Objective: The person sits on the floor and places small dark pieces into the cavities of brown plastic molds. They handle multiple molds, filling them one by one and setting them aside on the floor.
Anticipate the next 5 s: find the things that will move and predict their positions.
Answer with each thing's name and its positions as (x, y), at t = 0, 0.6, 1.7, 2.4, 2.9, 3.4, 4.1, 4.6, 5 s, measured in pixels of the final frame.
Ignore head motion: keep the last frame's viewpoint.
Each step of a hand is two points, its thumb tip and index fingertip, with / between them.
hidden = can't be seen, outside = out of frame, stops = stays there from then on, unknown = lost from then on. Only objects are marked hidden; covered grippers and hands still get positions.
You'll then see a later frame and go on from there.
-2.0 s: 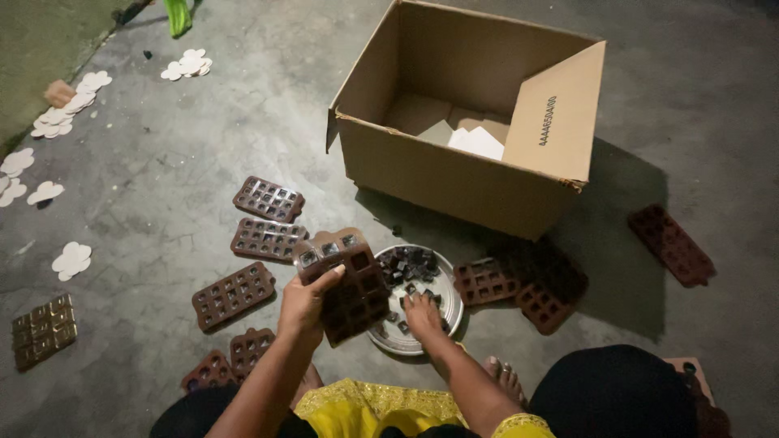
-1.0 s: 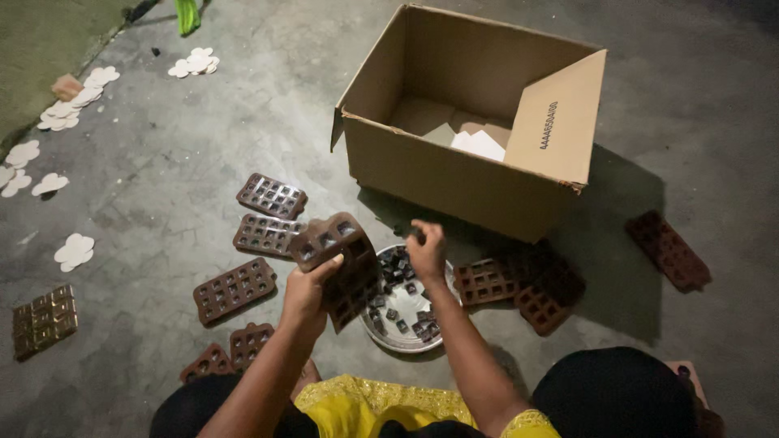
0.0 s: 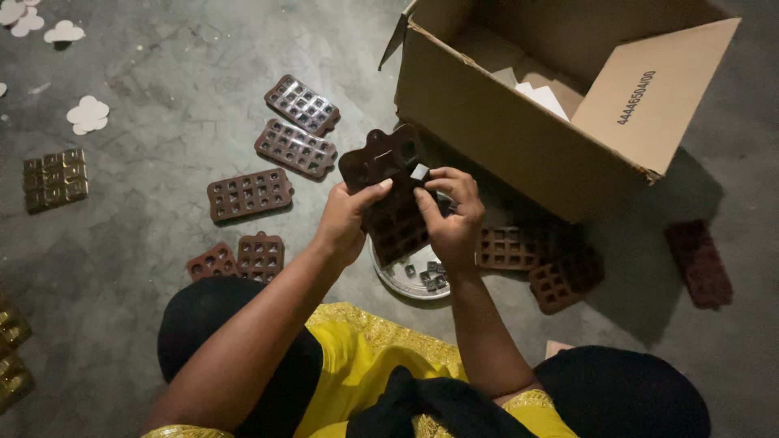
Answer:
brown silicone mold with square cavities: (388, 192) (386, 194) (379, 201) (385, 210) (368, 222) (367, 230) (361, 216) (379, 215) (376, 207)
small dark square piece: hidden hidden hidden hidden hidden hidden (363, 210) (379, 206) (373, 205)
left hand: (385, 185)/(389, 178) (379, 185)/(387, 179) (371, 198)/(375, 185) (380, 217)/(379, 203) (360, 214)/(363, 206) (357, 213)/(363, 209) (344, 209)/(362, 211) (362, 202)/(384, 216) (355, 197)/(379, 208)
right hand: (418, 193)/(430, 187) (423, 189)/(437, 172) (410, 192)/(422, 175) (409, 187)/(409, 179) (397, 272)/(399, 256) (405, 267)/(401, 266) (358, 223)/(368, 219) (376, 221)/(383, 213) (375, 221)/(380, 210)

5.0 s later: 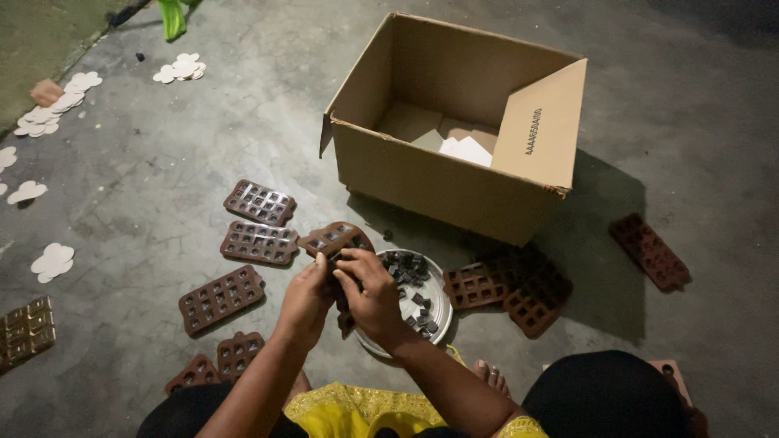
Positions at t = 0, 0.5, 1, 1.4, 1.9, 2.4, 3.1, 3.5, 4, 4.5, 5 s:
brown silicone mold with square cavities: (338, 260) (342, 247) (342, 230) (337, 222) (333, 222) (345, 229) (350, 254) (347, 250) (347, 233) (365, 213) (365, 222)
small dark square piece: (333, 259) (337, 254) (354, 234) (337, 245) hidden hidden hidden hidden hidden hidden hidden
small dark square piece: hidden hidden hidden hidden hidden hidden hidden hidden (398, 196) (380, 212) hidden
left hand: (318, 255)/(343, 260) (318, 250)/(341, 246) (312, 229)/(339, 227) (300, 222)/(327, 217) (325, 230)/(331, 219) (331, 233)/(324, 209) (327, 239)/(326, 230) (324, 239)/(321, 226) (333, 226)/(325, 212) (365, 224)/(356, 203) (354, 221)/(348, 206)
right hand: (338, 274)/(342, 262) (341, 271)/(345, 261) (355, 247)/(362, 236) (343, 258)/(348, 248) (334, 256)/(330, 242) (405, 213)/(406, 209) (416, 287)/(410, 277) (400, 283)/(397, 272) (398, 204)/(402, 194) (381, 217)/(384, 206) (404, 201)/(408, 199)

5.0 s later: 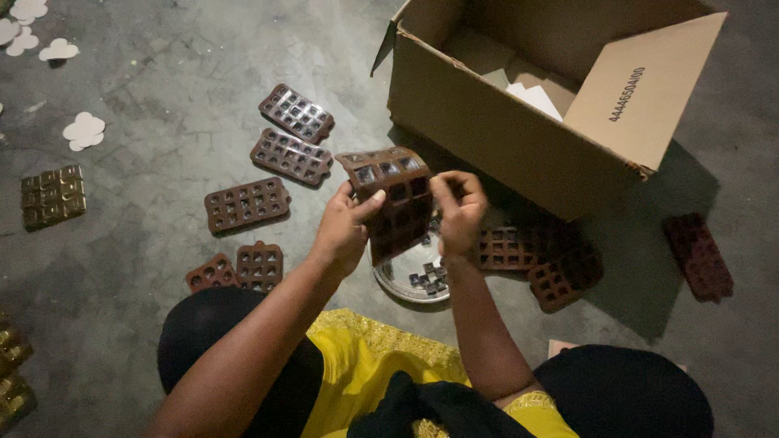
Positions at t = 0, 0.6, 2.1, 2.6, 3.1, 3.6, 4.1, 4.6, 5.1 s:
brown silicone mold with square cavities: (391, 198) (385, 202) (376, 208) (375, 208) (379, 199) stops
small dark square piece: hidden hidden hidden hidden (435, 186) (409, 183) (415, 182) hidden hidden
left hand: (379, 196)/(376, 178) (368, 198)/(367, 179) (361, 201)/(362, 184) (359, 201)/(361, 185) (362, 191)/(361, 174) (366, 187)/(367, 170) (368, 187)/(371, 172) (368, 186)/(369, 169) (378, 205)/(365, 171)
right hand: (436, 183)/(441, 182) (442, 262)/(440, 260) (424, 271)/(424, 267) (420, 275)/(418, 273) (437, 196)/(441, 184) (407, 198)/(418, 177) (418, 193)/(415, 181) (425, 191)/(422, 182) (421, 279)/(422, 271)

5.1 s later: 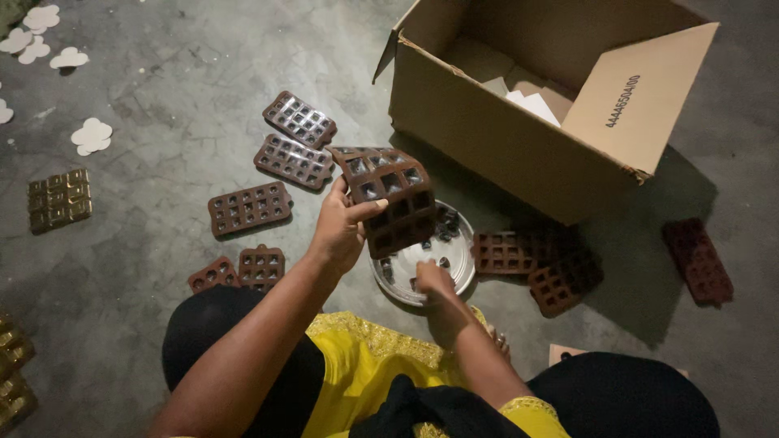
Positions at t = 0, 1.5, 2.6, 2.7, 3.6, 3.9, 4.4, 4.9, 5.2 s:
brown silicone mold with square cavities: (388, 197) (399, 190) (389, 192) (390, 191) (384, 188) (387, 194) (379, 192) stops
left hand: (382, 205)/(369, 171) (385, 191)/(384, 161) (380, 196)/(369, 160) (376, 196)/(367, 160) (360, 176)/(359, 165) (363, 178)/(358, 164) (376, 194)/(371, 171) stops
right hand: (420, 280)/(421, 273) (409, 220)/(410, 190) (413, 205)/(410, 192) (457, 177)/(453, 170) (432, 269)/(432, 260) (425, 273)/(427, 263) (425, 269)/(421, 263) (426, 223)/(436, 212) (460, 183)/(465, 165)

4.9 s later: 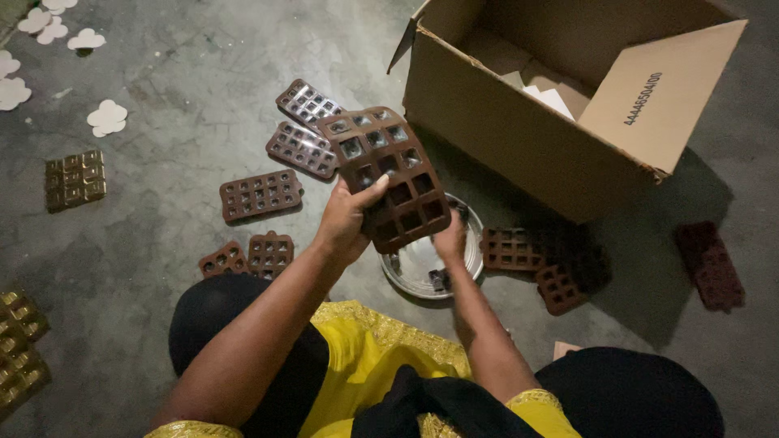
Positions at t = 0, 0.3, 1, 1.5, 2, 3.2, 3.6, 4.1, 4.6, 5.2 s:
brown silicone mold with square cavities: (389, 178) (388, 178) (390, 175) (390, 174) (399, 189) (396, 189) (390, 190) (394, 193) (400, 196) (405, 197)
small dark square piece: hidden (470, 167) (408, 192) (406, 195) hidden hidden hidden hidden hidden hidden
small dark square piece: hidden hidden hidden hidden hidden (447, 186) (433, 193) (436, 198) hidden hidden
left hand: (385, 180)/(381, 165) (387, 179)/(383, 162) (387, 179)/(385, 164) (389, 178)/(387, 165) (400, 197)/(385, 170) (398, 197)/(385, 171) (395, 199)/(385, 172) (397, 200)/(385, 172) (404, 208)/(393, 172) (417, 222)/(405, 181)
right hand: (433, 220)/(444, 211) (472, 181)/(478, 164) (411, 213)/(410, 199) (405, 211)/(405, 199) (468, 183)/(468, 175) (444, 204)/(448, 183) (430, 208)/(440, 189) (441, 204)/(441, 189) (438, 192)/(445, 179) (440, 194)/(456, 169)

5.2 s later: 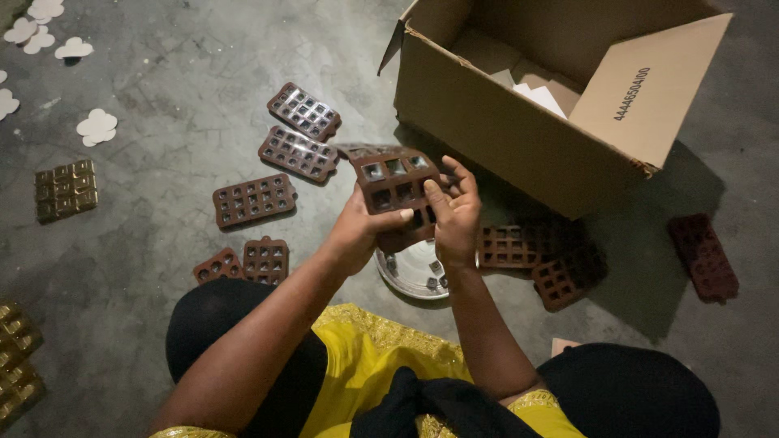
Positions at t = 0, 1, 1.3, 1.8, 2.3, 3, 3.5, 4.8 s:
brown silicone mold with square cavities: (394, 191) (383, 184) (381, 183) (385, 189) (383, 186) (383, 179) (383, 178) (392, 182)
small dark square piece: hidden hidden hidden (419, 239) (427, 184) (422, 184) (422, 189) hidden
left hand: (407, 216)/(393, 175) (385, 188)/(378, 167) (384, 187)/(379, 166) (382, 194)/(381, 177) (385, 193)/(383, 166) (386, 185)/(385, 164) (390, 187)/(391, 168) (393, 189)/(382, 165)
right hand: (429, 186)/(444, 161) (434, 274)/(430, 269) (437, 276)/(434, 268) (421, 248)/(420, 235) (430, 195)/(436, 180) (435, 207)/(429, 190) (426, 202)/(433, 195) (448, 209)/(466, 175)

